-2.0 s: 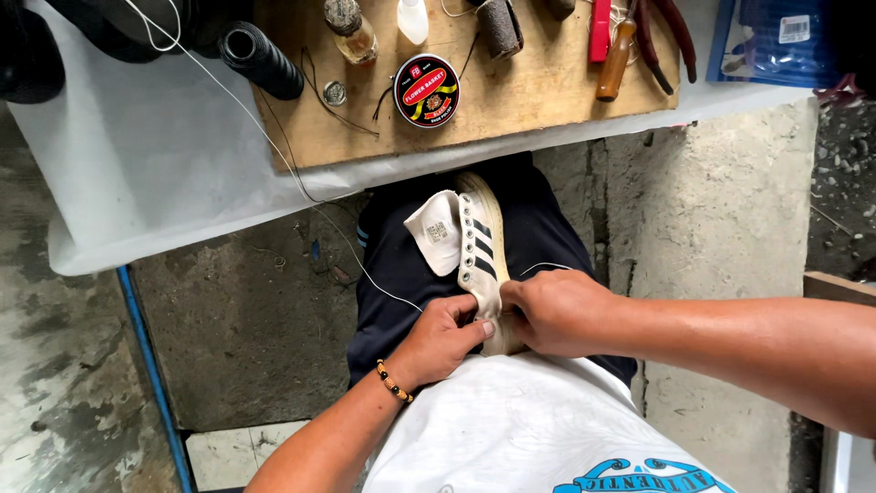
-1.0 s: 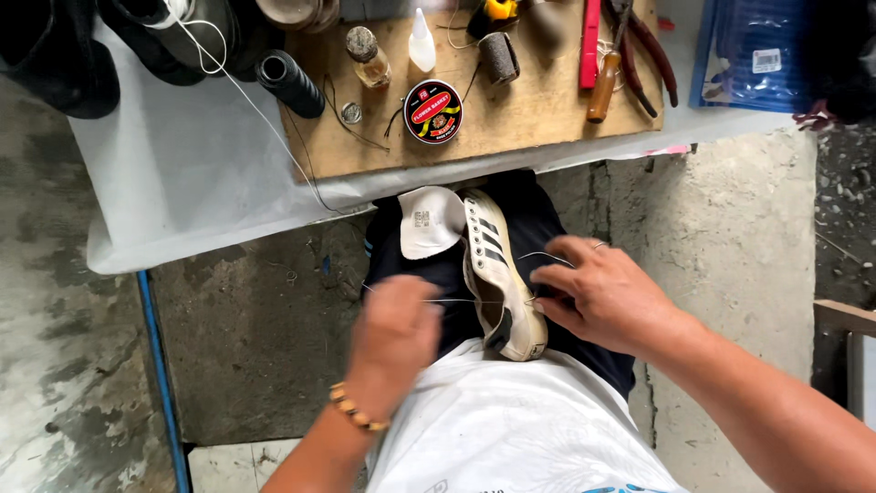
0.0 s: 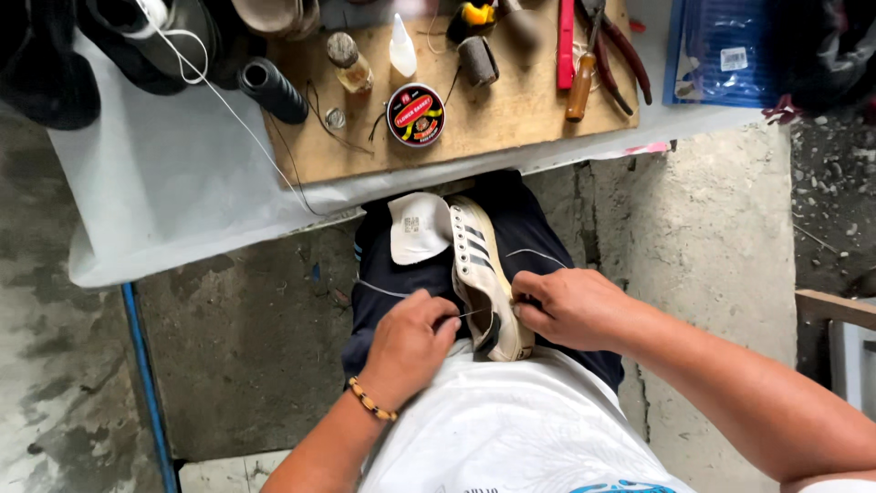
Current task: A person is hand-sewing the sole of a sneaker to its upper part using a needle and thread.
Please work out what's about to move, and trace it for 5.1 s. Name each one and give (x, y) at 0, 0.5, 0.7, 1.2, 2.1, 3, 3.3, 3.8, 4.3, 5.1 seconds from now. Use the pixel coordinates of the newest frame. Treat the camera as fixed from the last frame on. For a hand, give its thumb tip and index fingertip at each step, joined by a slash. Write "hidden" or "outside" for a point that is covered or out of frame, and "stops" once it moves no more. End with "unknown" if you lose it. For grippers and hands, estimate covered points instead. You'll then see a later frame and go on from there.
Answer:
dark-handled sewing awl: (526, 300) (530, 297) (529, 297) (536, 294) (546, 273) (529, 315) (542, 307) (533, 305) (540, 307) (560, 268)
white sewing thread: (389, 292) (391, 294) (393, 294) (393, 294) (401, 296) (409, 284) (407, 275) (407, 284) (410, 286) (403, 277)
left hand: (459, 324)/(457, 316) (483, 311)/(489, 301) (491, 314)/(495, 302) (488, 317)/(496, 313) (495, 327)/(494, 315) (356, 273)/(345, 282) (451, 320)/(455, 313) (481, 320)/(488, 312) (484, 320)/(493, 309) (472, 327)/(464, 332)
right hand: (520, 307)/(515, 300) (520, 302)/(517, 306) (518, 304)/(519, 302) (515, 304)/(531, 307) (570, 259)/(555, 272) (496, 332)/(514, 312) (528, 315)/(521, 297) (531, 309)/(518, 294) (546, 310)/(532, 297) (560, 282)/(543, 262)

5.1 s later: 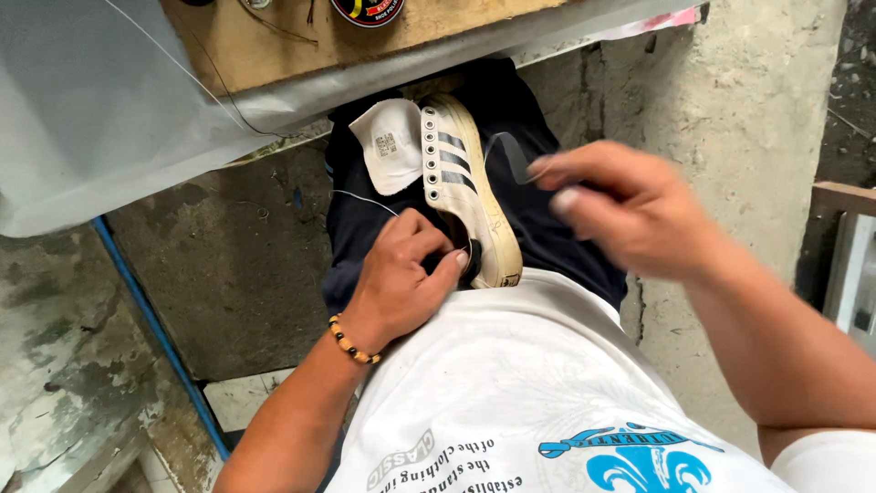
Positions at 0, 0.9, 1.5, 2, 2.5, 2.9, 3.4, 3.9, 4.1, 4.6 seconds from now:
dark-handled sewing awl: (561, 179) (535, 230) (528, 228) (549, 247) (543, 250) (544, 247) (529, 244) (501, 246) (497, 246) (505, 232)
white sewing thread: (372, 201) (370, 217) (364, 216) (368, 232) stops
left hand: (458, 254)/(450, 259) (471, 243)/(452, 236) (478, 241)/(439, 244) (492, 257)/(478, 240) (483, 250)/(484, 241) (474, 250)/(480, 242) (479, 259)/(484, 249) (477, 266)/(481, 256) (474, 267)/(478, 259) (473, 258)/(472, 245)
right hand: (561, 196)/(540, 173) (511, 233)/(522, 242) (511, 232)/(515, 245) (534, 264)/(515, 235) (536, 258)/(513, 239) (541, 256)/(512, 240) (527, 244)/(501, 242) (505, 249)/(496, 245) (499, 253)/(495, 248) (499, 256)/(499, 240)

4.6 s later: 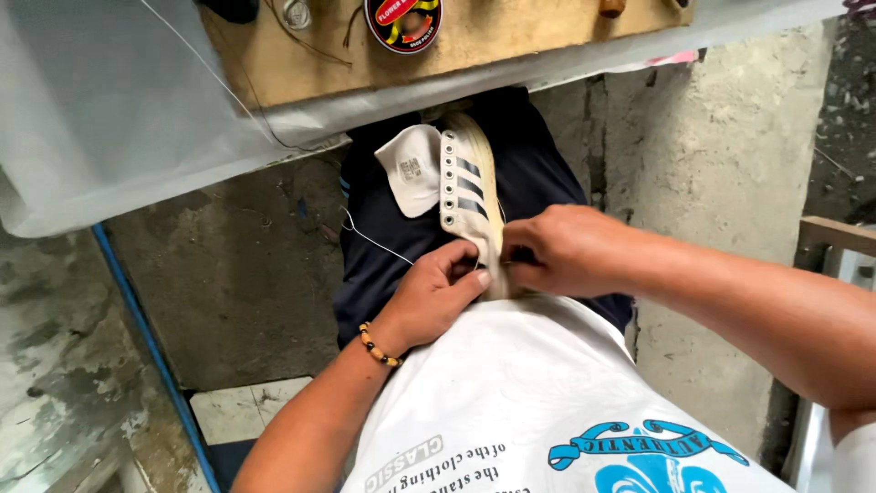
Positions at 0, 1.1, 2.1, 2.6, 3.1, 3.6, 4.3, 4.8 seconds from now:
white sneaker with black stripes: (469, 205) (491, 201) (487, 205) (485, 207) (486, 209) (488, 205) (490, 208) (495, 216)
dark-handled sewing awl: (520, 253) (553, 238) (558, 257) (549, 257) (557, 247) (570, 253) (588, 253) (605, 254)
white sewing thread: (383, 248) (402, 211) (414, 221) (414, 222) (430, 208) (420, 224) (420, 224) (416, 231)
left hand: (487, 277)/(486, 265) (496, 260)/(509, 240) (497, 257)/(482, 270) (350, 210)/(337, 219) (472, 268)/(489, 270) (397, 229)/(380, 198) (481, 261)/(489, 259) (509, 268)/(519, 261)
right hand: (514, 276)/(513, 261) (539, 244)/(537, 238) (520, 283)/(544, 251) (515, 278)/(537, 249) (558, 252)/(544, 238) (568, 255)/(555, 242) (640, 215)/(621, 179) (617, 235)/(628, 267)

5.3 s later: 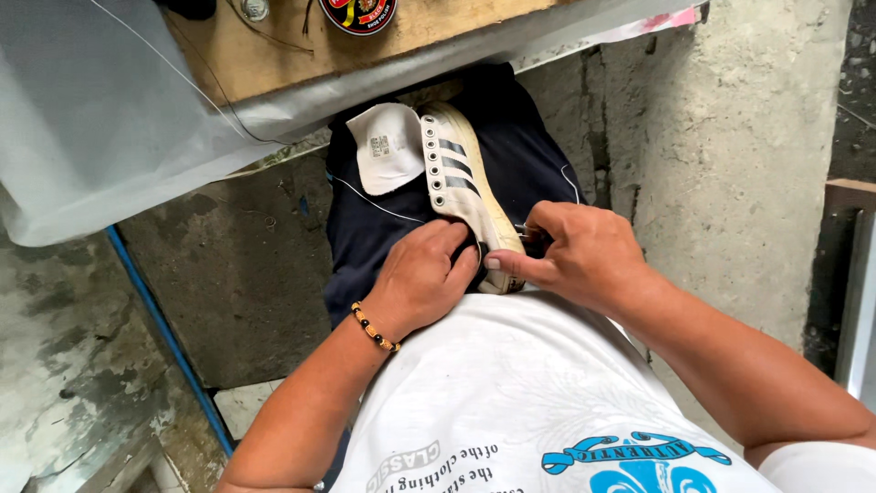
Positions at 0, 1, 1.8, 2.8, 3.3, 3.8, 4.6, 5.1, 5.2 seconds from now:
dark-handled sewing awl: (535, 240) (539, 234) (548, 252) (530, 246) hidden hidden (549, 226) stops
white sewing thread: (389, 212) (368, 200) (388, 209) (392, 210) (389, 209) (385, 207) (378, 205) (385, 213) (387, 213)
left hand: (476, 249)/(460, 257) (446, 238)/(431, 247) (495, 249)/(482, 255) (483, 265)/(480, 265) (482, 271)/(480, 269) (483, 269)/(478, 268) (451, 249)/(458, 235) (487, 248)/(504, 229) (491, 251)/(508, 231)
right hand: (493, 256)/(537, 239) (512, 257)/(523, 233) (536, 259)/(514, 241) (531, 251)/(525, 253) (521, 268)/(527, 262) (518, 264)/(515, 257) (546, 230)/(533, 230) (536, 240)/(543, 231) (533, 240)/(546, 231)

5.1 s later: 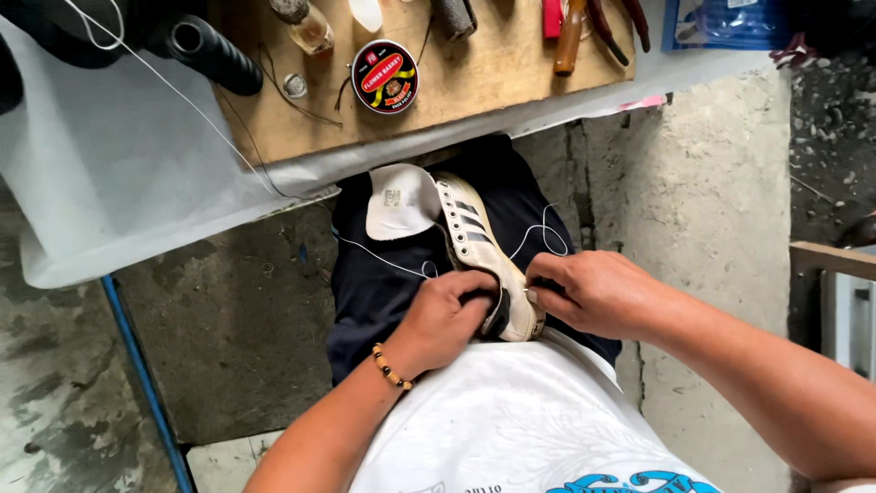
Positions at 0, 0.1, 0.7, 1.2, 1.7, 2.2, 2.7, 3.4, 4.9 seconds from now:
dark-handled sewing awl: (543, 285) (543, 284) (555, 305) (547, 299) (543, 298) (559, 291) (548, 287) (551, 289) (562, 291)
white sewing thread: (394, 266) (395, 266) (401, 265) (398, 256) (420, 263) (398, 264) (399, 267) (399, 267) (409, 269)
left hand: (488, 301)/(503, 284) (491, 304)/(507, 285) (500, 299)/(506, 279) (479, 291)/(466, 304) (391, 264)/(387, 251) (492, 297)/(498, 285) (477, 311)/(497, 299) (475, 311)/(493, 302) (495, 306)/(492, 294)
right hand: (533, 295)/(539, 286) (531, 295)/(542, 287) (532, 295)/(528, 300) (511, 320)/(533, 298) (510, 317)/(530, 293) (546, 297)/(537, 284) (544, 288)/(532, 277) (551, 292)/(536, 280) (525, 308)/(532, 274)

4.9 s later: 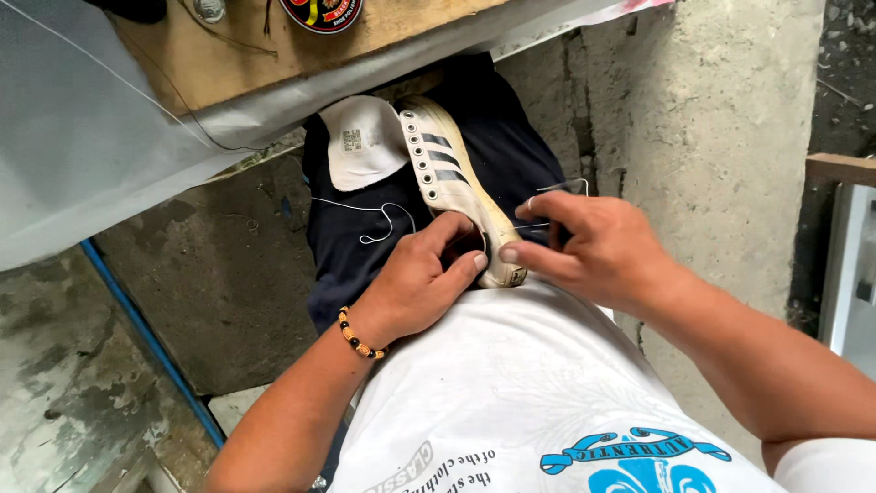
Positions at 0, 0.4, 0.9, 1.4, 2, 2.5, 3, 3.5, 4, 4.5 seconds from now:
dark-handled sewing awl: (556, 231) (535, 240) (562, 225) (562, 249) (560, 253) (545, 253) (547, 246) (550, 239) (552, 232) (558, 226)
white sewing thread: (383, 219) (383, 215) (375, 214) (371, 221) (374, 223) (377, 228) (380, 228) (382, 226) (379, 229) (438, 233)
left hand: (481, 254)/(477, 240) (481, 252)/(451, 248) (495, 258)/(477, 236) (491, 244)/(494, 236) (480, 249)/(487, 244) (482, 272)/(497, 247) (485, 279)/(501, 249) (477, 279)/(492, 251) (494, 261)/(505, 249) (410, 225)/(406, 230)
right hand: (514, 253)/(522, 214) (493, 254)/(533, 239) (522, 242)/(522, 221) (548, 252)/(522, 232) (547, 257)/(523, 240) (544, 254)/(543, 256) (534, 259)/(523, 258) (523, 269)/(529, 262) (543, 244)/(534, 230) (537, 234)/(528, 226)

